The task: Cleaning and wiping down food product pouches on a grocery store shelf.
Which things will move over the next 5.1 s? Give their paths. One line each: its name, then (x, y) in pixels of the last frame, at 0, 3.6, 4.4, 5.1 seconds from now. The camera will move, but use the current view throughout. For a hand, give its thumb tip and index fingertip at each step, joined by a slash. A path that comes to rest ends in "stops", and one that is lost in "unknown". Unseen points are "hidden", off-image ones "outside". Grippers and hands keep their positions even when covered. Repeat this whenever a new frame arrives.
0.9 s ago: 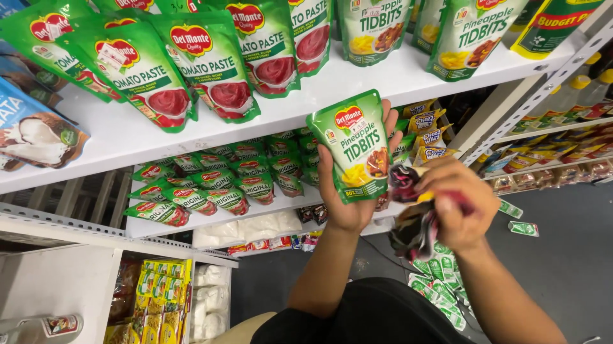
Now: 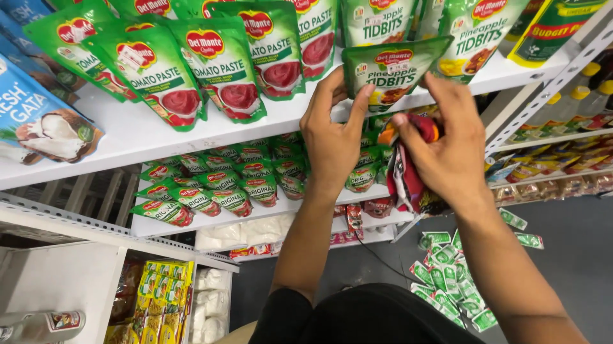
red multicolored wiping cloth: (412, 164) outside (271, 320) (267, 340)
green and yellow vinegar pouch: hidden (460, 145) (240, 333) outside
green and yellow vinegar pouch: (556, 27) (524, 144) (252, 321) outside
left hand: (372, 92)/(351, 69) (471, 141)/(471, 113) (248, 337)/(247, 341) outside
right hand: (399, 119)/(425, 75) (579, 78)/(555, 86) (251, 322)/(250, 321) outside

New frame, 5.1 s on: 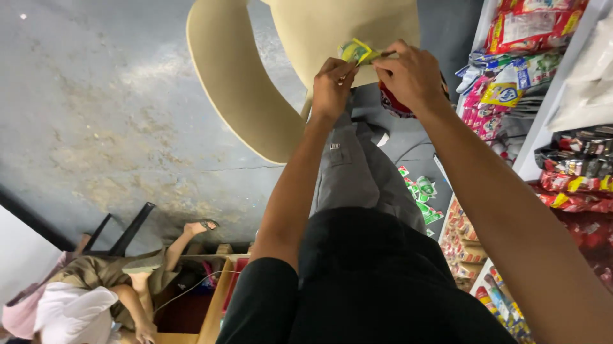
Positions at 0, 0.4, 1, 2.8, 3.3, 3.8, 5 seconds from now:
red multicolored wiping cloth: (400, 99) (409, 105) (459, 160) outside outside outside outside
green and yellow vinegar pouch: (350, 54) (346, 58) (371, 69) stops
green and yellow vinegar pouch: (364, 53) (373, 54) (405, 56) stops
left hand: (356, 72)/(357, 63) (347, 73)/(346, 64) (349, 88)/(339, 67) unknown
right hand: (382, 66)/(379, 64) (386, 70)/(384, 62) (474, 114)/(477, 103) outside outside outside outside

